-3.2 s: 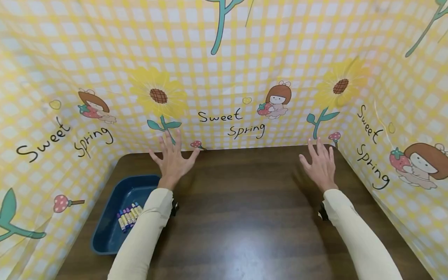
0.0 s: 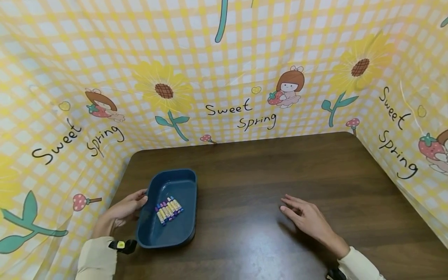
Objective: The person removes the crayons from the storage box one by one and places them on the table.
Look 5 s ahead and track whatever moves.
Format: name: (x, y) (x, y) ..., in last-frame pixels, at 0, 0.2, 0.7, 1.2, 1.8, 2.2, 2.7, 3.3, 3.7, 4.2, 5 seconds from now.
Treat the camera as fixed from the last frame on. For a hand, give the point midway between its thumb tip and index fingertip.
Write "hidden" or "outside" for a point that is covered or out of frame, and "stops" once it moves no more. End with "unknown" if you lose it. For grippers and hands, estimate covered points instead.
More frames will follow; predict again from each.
dark blue storage box: (169, 208) (177, 206) (203, 207) (231, 206) (239, 204) stops
blue crayon: (176, 205) (176, 205) (176, 205) (176, 205) (176, 205) (176, 205) (176, 205) (176, 205) (176, 205) (176, 205) (234, 201)
left hand: (145, 193) (153, 192) (177, 189) (203, 188) (208, 187) stops
right hand: (273, 202) (273, 203) (273, 206) (274, 204) (273, 197) (258, 186) (240, 184) (230, 188) (229, 193) (229, 197) (229, 205)

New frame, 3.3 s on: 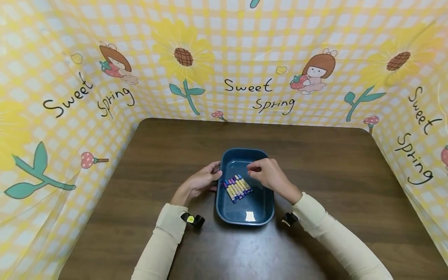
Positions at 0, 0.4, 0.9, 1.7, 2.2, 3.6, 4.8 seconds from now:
right hand: (239, 170) (238, 174) (237, 179) (236, 186) (236, 187) (239, 188) (237, 178)

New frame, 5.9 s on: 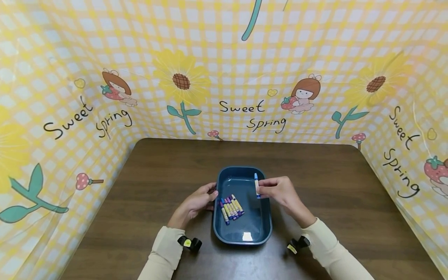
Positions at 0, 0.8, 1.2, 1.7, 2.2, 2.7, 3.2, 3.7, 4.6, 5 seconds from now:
blue crayon: (257, 186) (289, 184) (307, 188) (323, 196) (333, 203) (338, 209) (337, 213) (336, 213) stops
right hand: (249, 186) (280, 184) (298, 188) (312, 196) (321, 204) (326, 211) (327, 214) stops

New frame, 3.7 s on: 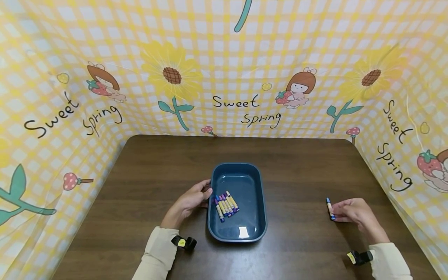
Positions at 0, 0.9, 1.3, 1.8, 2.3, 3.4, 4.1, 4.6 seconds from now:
right hand: (322, 209) (320, 211) (323, 211) (321, 203) (300, 195) (258, 190) (240, 190) (232, 193)

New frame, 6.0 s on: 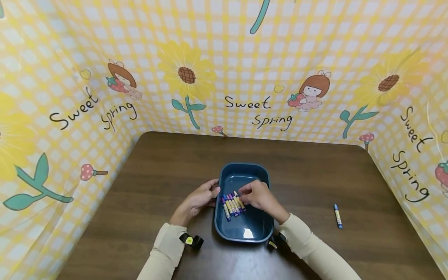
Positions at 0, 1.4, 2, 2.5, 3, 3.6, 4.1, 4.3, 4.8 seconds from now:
white crayon: (239, 202) (240, 201) (239, 203) (239, 203) (241, 202) (240, 196) (245, 193) (246, 192) (253, 191)
right hand: (231, 196) (232, 199) (231, 204) (234, 205) (233, 203) (232, 195) (236, 192) (238, 191) (244, 190)

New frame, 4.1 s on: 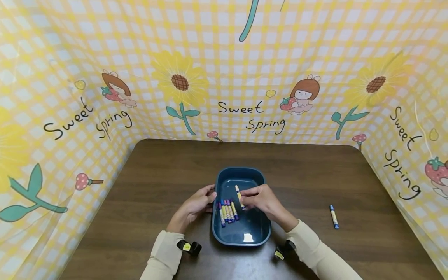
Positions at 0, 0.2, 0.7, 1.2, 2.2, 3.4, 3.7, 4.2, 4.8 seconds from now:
white crayon: (240, 197) (242, 195) (248, 194) (257, 193) (276, 196) (303, 201) (310, 202) (320, 205) (330, 208)
right hand: (232, 196) (234, 194) (240, 194) (249, 192) (268, 195) (294, 199) (301, 200) (311, 202) (321, 206)

